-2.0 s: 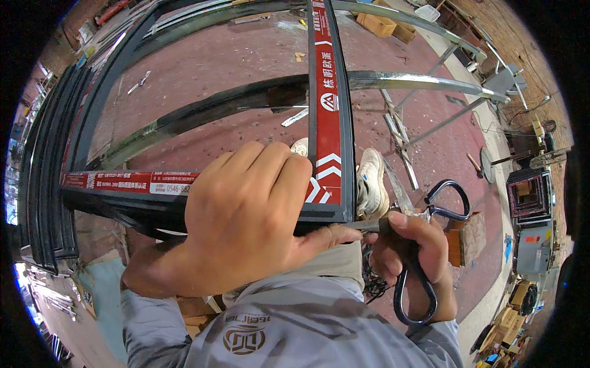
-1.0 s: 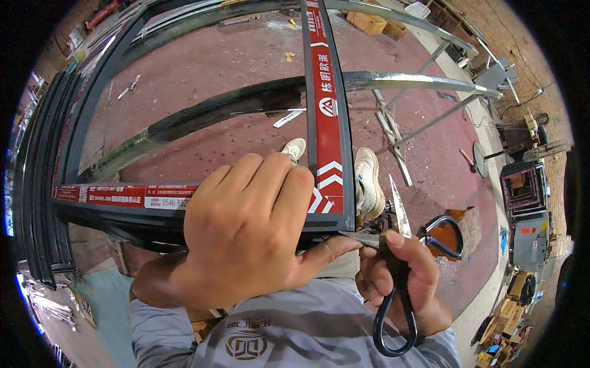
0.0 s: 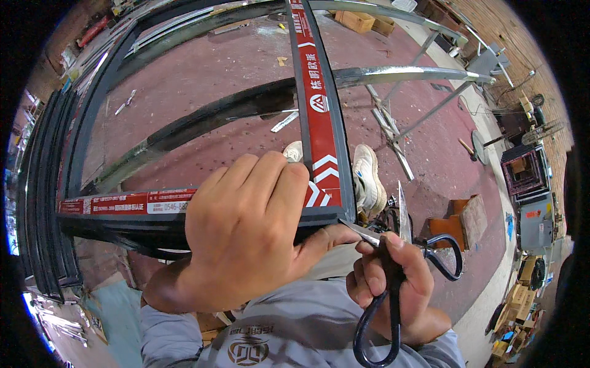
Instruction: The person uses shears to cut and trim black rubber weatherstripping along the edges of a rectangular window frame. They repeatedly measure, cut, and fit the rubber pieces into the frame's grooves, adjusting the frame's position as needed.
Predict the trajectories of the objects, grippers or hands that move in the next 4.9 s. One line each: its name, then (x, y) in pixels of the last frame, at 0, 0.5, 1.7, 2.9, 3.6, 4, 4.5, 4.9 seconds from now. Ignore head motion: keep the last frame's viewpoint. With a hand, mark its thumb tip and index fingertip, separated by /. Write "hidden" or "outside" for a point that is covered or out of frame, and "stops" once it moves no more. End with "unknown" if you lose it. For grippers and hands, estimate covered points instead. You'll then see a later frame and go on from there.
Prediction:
black-handled shears: (396, 252) (398, 253) (399, 246) (402, 233) (410, 218) (410, 218) (411, 224) (411, 230)
left hand: (346, 232)/(295, 187) (349, 227)/(297, 190) (350, 228)/(296, 197) (348, 223)/(296, 196) (348, 219)/(296, 201) (350, 219)/(296, 198) (357, 220)/(297, 197) (352, 223)/(294, 198)
right hand: (396, 230)/(358, 247) (401, 229)/(360, 248) (399, 226)/(363, 245) (401, 210)/(365, 236) (402, 193)/(375, 221) (407, 197)/(380, 225) (410, 201)/(380, 226) (410, 207)/(380, 230)

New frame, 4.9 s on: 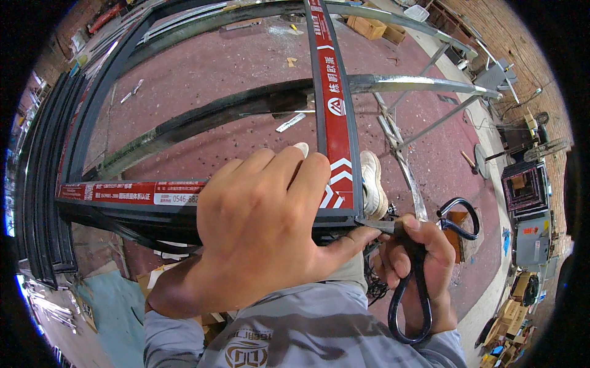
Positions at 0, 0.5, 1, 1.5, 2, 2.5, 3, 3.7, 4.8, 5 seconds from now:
black-handled shears: (415, 236) (414, 236) (412, 235) (412, 235) (427, 235) (423, 247) (427, 252) (426, 256) (421, 259) (405, 267)
black window frame with red tape: (337, 144) (337, 144) (337, 144) (337, 144) (337, 144) (337, 144) (334, 114) (335, 132) stops
left hand: (360, 226)/(306, 197) (361, 229)/(307, 197) (358, 223)/(305, 194) (361, 225)/(307, 195) (358, 229)/(303, 192) (337, 231)/(350, 200) (350, 237)/(360, 222) (322, 243)/(349, 215) (367, 311)/(367, 294) (378, 293)/(371, 269)
right hand: (415, 213)/(385, 235) (415, 214)/(386, 236) (412, 214)/(384, 237) (414, 212)/(383, 233) (437, 208)/(402, 218) (433, 227)/(406, 236) (437, 232)/(411, 236) (437, 242)/(412, 246) (429, 245)/(406, 248) (430, 249)/(400, 248)

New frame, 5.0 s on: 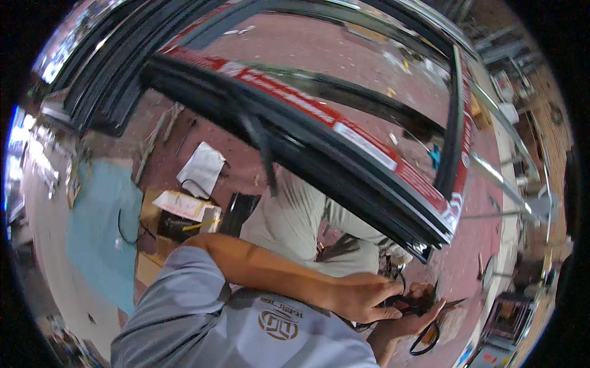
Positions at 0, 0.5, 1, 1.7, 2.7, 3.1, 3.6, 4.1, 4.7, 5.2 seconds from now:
black-handled shears: (419, 307) (395, 273) (396, 261) (375, 269) (392, 279) (388, 271) (393, 276) (402, 278) (400, 276) (408, 280)
black rubber weatherstrip: (260, 143) (260, 143) (260, 143) (260, 143) (314, 173) (376, 234) (432, 222) (426, 214) (436, 220) (298, 122)
left hand: (398, 315)/(399, 295) (382, 270)/(376, 261) (382, 273)/(375, 262) (293, 203)/(282, 197) (297, 168)/(324, 169) (370, 247)/(385, 224) (432, 225)/(450, 217) (429, 228)/(436, 218) (430, 233)/(439, 219) (438, 236)/(441, 225)
right hand: (445, 302)/(424, 290) (407, 284)/(410, 273) (387, 273)/(402, 263) (371, 263)/(379, 253) (382, 273)/(384, 271) (390, 275)/(384, 264) (375, 295)/(387, 267) (384, 300)/(391, 269) (379, 290)/(386, 271) (402, 280)/(396, 268)

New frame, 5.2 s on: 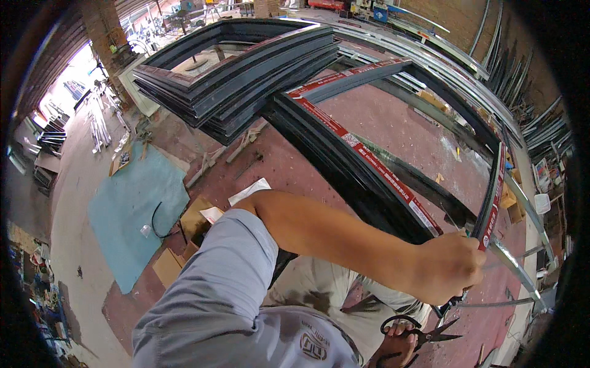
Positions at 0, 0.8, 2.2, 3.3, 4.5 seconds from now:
black-handled shears: (419, 337) (411, 335) stops
black rubber weatherstrip: (378, 189) (418, 223) (422, 227) (402, 203) (441, 262)
left hand: (455, 290)/(458, 283) (451, 289)/(460, 281) (454, 284)/(463, 270) (454, 273)/(454, 243) (435, 254)/(432, 229)
right hand: (414, 337)/(411, 325) (402, 331)/(401, 324) (399, 330)/(396, 323) (402, 330)/(396, 330) (404, 328)/(397, 326)

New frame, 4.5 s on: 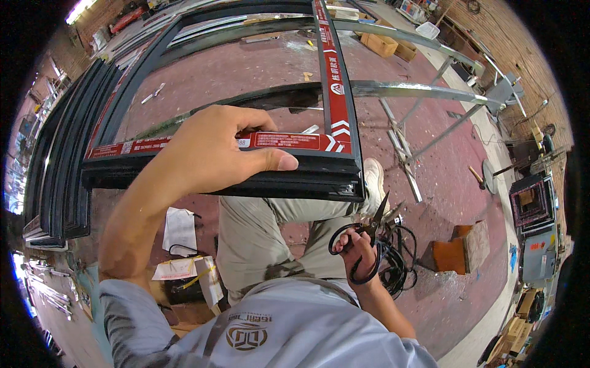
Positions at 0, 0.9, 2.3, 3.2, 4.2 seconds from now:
black rubber weatherstrip: (304, 164) (158, 152) (231, 160) (205, 160) (176, 162)
left hand: (284, 165)/(265, 142) (295, 163)/(269, 132) (216, 165)/(204, 135) (185, 163)/(172, 140) (160, 163)/(147, 141)
right hand: (359, 235)/(352, 238) (369, 223)/(360, 224) (364, 233)/(352, 234) (356, 234)/(351, 236) (372, 227)/(358, 226)

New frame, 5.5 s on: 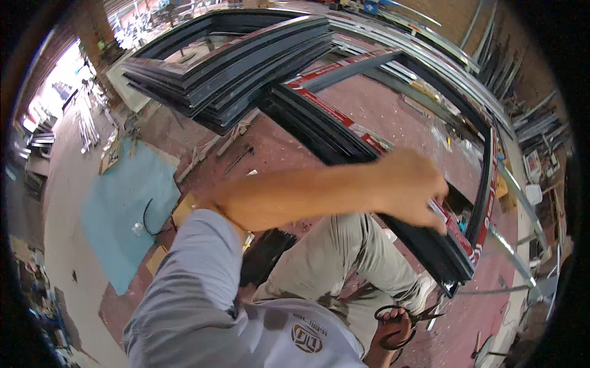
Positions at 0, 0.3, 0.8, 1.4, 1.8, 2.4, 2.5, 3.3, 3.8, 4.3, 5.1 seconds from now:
black-handled shears: (410, 319) (412, 321) (426, 324) (429, 313) (430, 311) (432, 311) (434, 312) (438, 314) (438, 318) (440, 323) (440, 281)
black window frame with red tape: (481, 235) (481, 224) (459, 233) (444, 232) (445, 231) stops
black rubber weatherstrip: (355, 143) (355, 143) (355, 143) (355, 143) (355, 143) (355, 143) (355, 143) (355, 143) (407, 186) (413, 217) (430, 201)
left hand: (430, 227)/(422, 195) (454, 256)/(443, 225) (404, 231)/(430, 192) (386, 278)/(410, 225) (404, 266)/(408, 236) (407, 260)/(410, 243) (406, 259)/(411, 242) (407, 254)/(431, 221) (408, 240)/(414, 239) (417, 225)/(429, 218) (435, 219)/(431, 215)
right hand: (409, 316)/(401, 307) (410, 315)/(401, 305) (423, 322)/(416, 316) (420, 308)/(419, 303) (423, 306)/(422, 302) (424, 307)/(422, 301) (425, 308)/(423, 302) (433, 312)/(430, 304) (433, 317)/(430, 308) (432, 320)/(430, 312) (426, 293)/(420, 296)

